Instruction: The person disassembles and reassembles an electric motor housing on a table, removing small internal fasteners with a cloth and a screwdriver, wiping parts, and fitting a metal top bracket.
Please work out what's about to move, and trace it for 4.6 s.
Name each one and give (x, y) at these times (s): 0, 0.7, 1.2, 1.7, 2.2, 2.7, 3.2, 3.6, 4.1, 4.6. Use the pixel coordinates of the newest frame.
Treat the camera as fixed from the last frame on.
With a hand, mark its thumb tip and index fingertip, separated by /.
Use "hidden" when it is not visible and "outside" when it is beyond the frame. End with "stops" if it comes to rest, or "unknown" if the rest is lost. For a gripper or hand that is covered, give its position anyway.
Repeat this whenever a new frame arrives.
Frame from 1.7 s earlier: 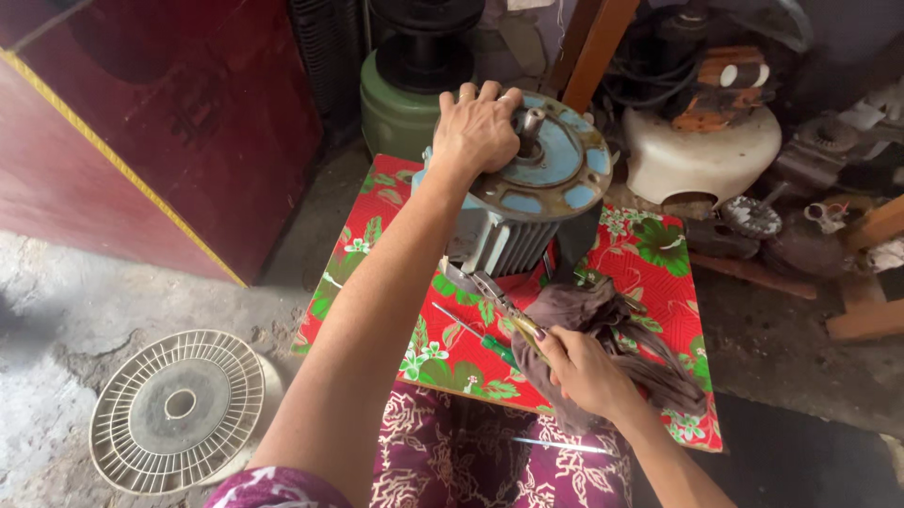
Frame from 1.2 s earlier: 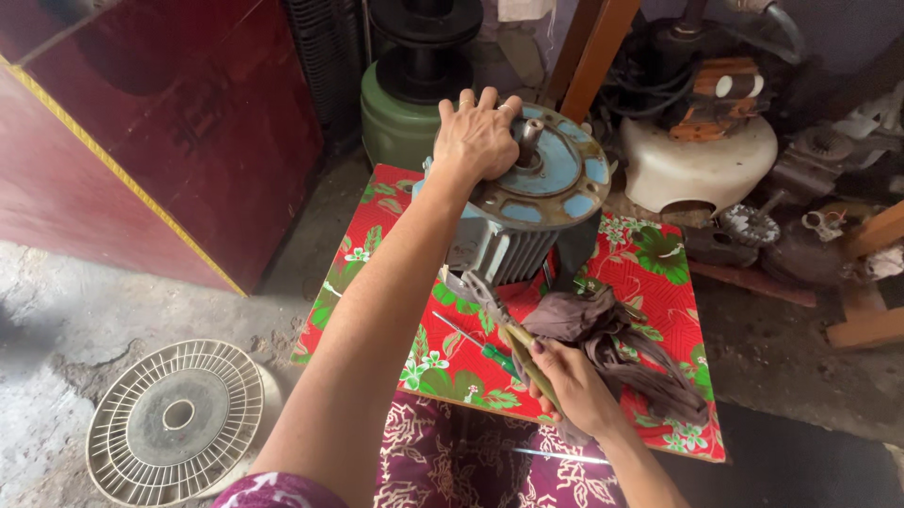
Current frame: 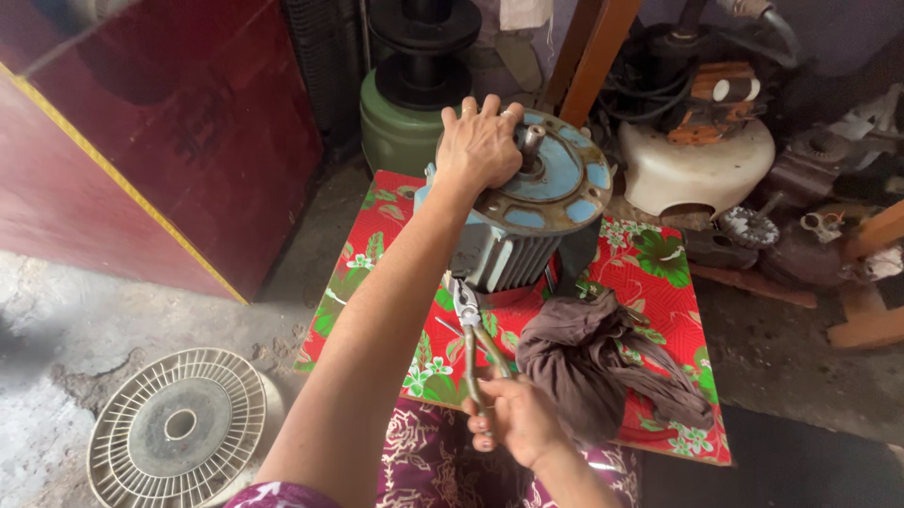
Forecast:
pliers with olive-yellow handles: (473, 336) (453, 340) (462, 325) (435, 352) (462, 347) stops
left hand: (503, 143)/(513, 119) (507, 139)/(515, 115) (506, 138)/(515, 113) (506, 134)/(517, 111) (468, 123)/(478, 100) (464, 136)/(477, 123) (467, 101)/(455, 89) (460, 122)/(466, 99) (449, 143)/(423, 114) (484, 291)/(523, 177)
right hand: (484, 380)/(480, 383) (467, 370)/(468, 366) (477, 372)/(472, 370) (463, 396)/(457, 385) (524, 241)/(545, 212) (519, 174)/(559, 157) (532, 159)/(567, 159) (526, 174)/(575, 146) (533, 175)/(555, 123) (552, 264)/(541, 190)

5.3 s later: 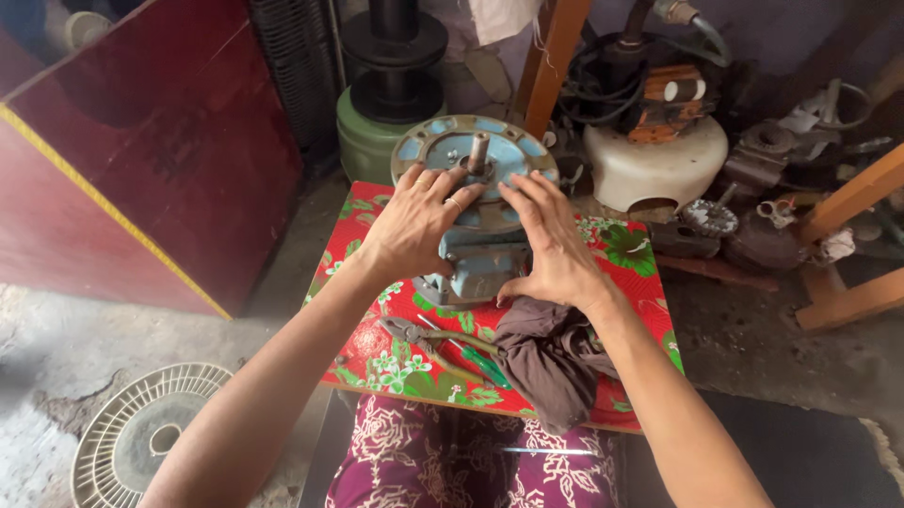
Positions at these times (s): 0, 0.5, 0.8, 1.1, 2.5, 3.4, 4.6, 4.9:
silver ring wrench: hidden hidden hidden hidden hidden (517, 258) (512, 301) (529, 271)
left hand: (444, 273)/(478, 183) (449, 276)/(478, 181) (448, 272)/(474, 190) (451, 274)/(472, 186) (471, 278)/(471, 195) (452, 289)/(457, 189) stops
right hand: (496, 302)/(500, 196) (488, 296)/(517, 199) (488, 295)/(516, 200) (487, 296)/(520, 196) (515, 293)/(513, 286) (555, 265)/(533, 239) (520, 317)/(523, 326) (564, 272)/(571, 272)

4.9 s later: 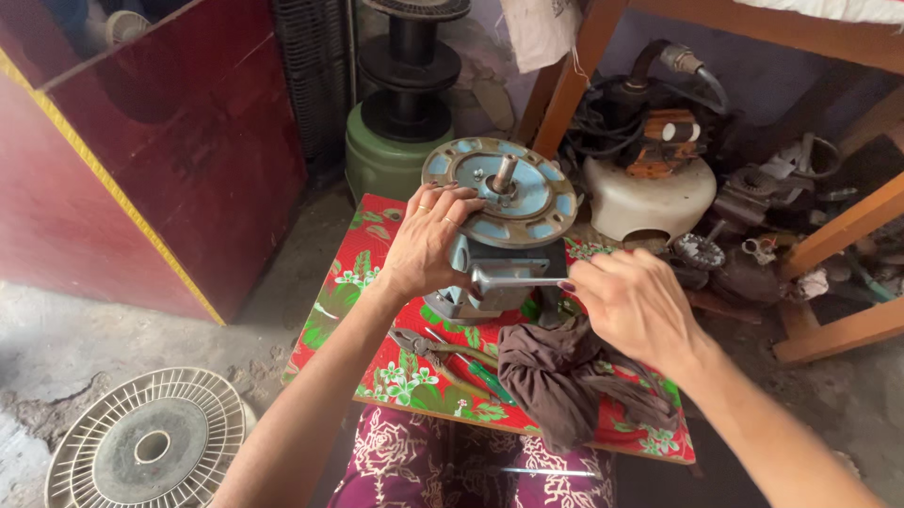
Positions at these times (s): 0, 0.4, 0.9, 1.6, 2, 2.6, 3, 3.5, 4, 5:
silver ring wrench: (547, 282) (543, 254) (525, 235) (519, 303) (550, 275) (529, 233) (536, 269) (542, 276) (540, 244) (542, 268)
right hand: (579, 284)/(586, 285) (561, 251)/(585, 252) (550, 232)/(558, 232) (530, 310)/(538, 324) (581, 269)/(570, 264) (531, 242)/(539, 244) (567, 284)/(561, 277) (559, 291)/(556, 294) (536, 246)/(560, 241) (546, 268)/(555, 270)

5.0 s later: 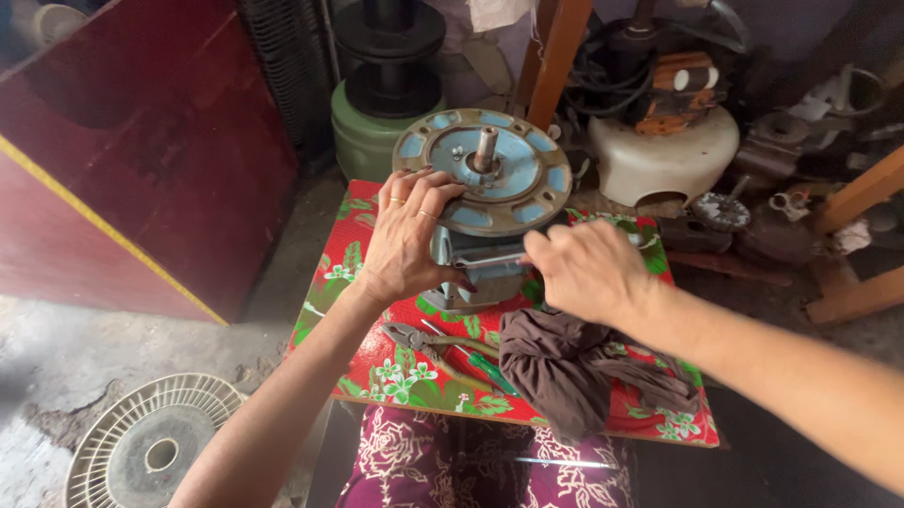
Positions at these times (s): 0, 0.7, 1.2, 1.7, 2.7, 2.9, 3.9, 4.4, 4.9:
silver ring wrench: (534, 255) (540, 272) (526, 226) (542, 252) (535, 236) (531, 230) (511, 298) (565, 176) (573, 225)
left hand: (468, 286)/(460, 185) (475, 299)/(460, 183) (482, 290)/(461, 185) (481, 288)/(461, 184) (482, 294)/(462, 188) (483, 293)/(462, 187) (490, 293)/(465, 190) (481, 238)/(453, 186) (418, 157)/(406, 153)
right hand: (538, 254)/(548, 256) (547, 275)/(549, 275) (523, 241)/(527, 242) (549, 258)/(545, 257) (511, 253)/(539, 247) (512, 245)/(530, 241) (512, 298)/(523, 313) (577, 177)/(583, 204) (556, 134)/(564, 154)

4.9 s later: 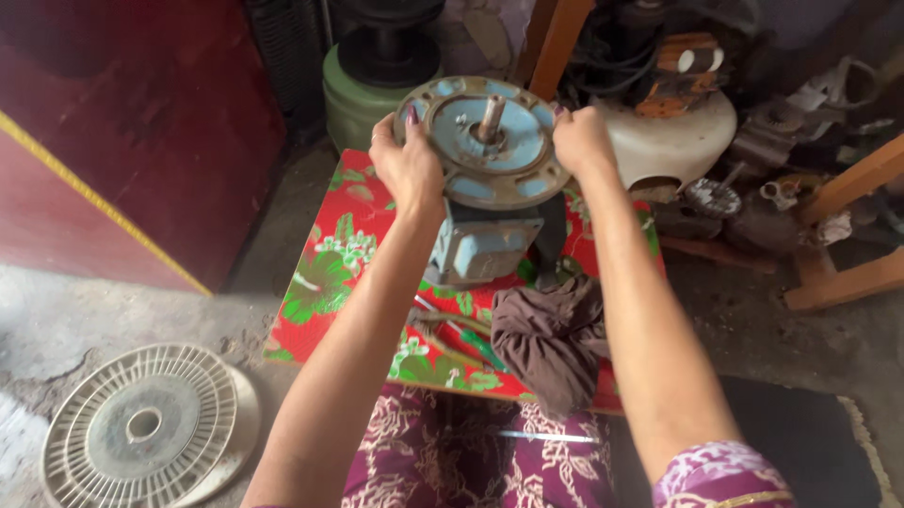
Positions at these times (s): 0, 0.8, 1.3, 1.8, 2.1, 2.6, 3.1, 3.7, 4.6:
silver ring wrench: (571, 200) (578, 277) (522, 251) (552, 275) (501, 308) (538, 260) (527, 245) (500, 239) (532, 294)
left hand: (412, 123)/(400, 118) (427, 92)/(425, 94) (422, 89)/(421, 89) (421, 94)/(419, 94) (418, 87)/(415, 87) (420, 89)/(418, 88) (425, 91)/(422, 91) (422, 93)/(420, 91) (416, 92)/(413, 93)
right hand: (556, 107)/(563, 129) (561, 276)/(571, 280) (513, 259)/(511, 262) (545, 288)/(546, 285) (500, 313)/(500, 323) (527, 261)/(524, 262) (522, 251)/(518, 249) (478, 262)/(481, 263) (531, 292)/(543, 290)

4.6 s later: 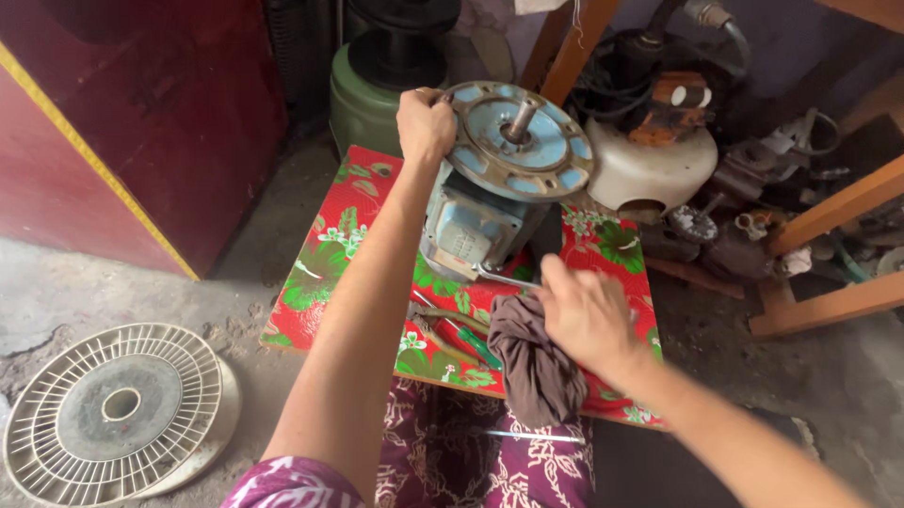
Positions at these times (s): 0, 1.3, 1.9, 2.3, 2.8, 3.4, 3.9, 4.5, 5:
silver ring wrench: (544, 289) (529, 244) (519, 324) (546, 255) (529, 230) (519, 229) (501, 227) (521, 225) (507, 233)
right hand: (543, 287)/(554, 286) (508, 251)/(514, 256) (521, 317)/(527, 326) (539, 257)/(536, 255) (513, 239)/(518, 245) (497, 241)/(506, 246) (479, 239)/(489, 242) (494, 230)/(501, 235) (480, 246)/(489, 251)

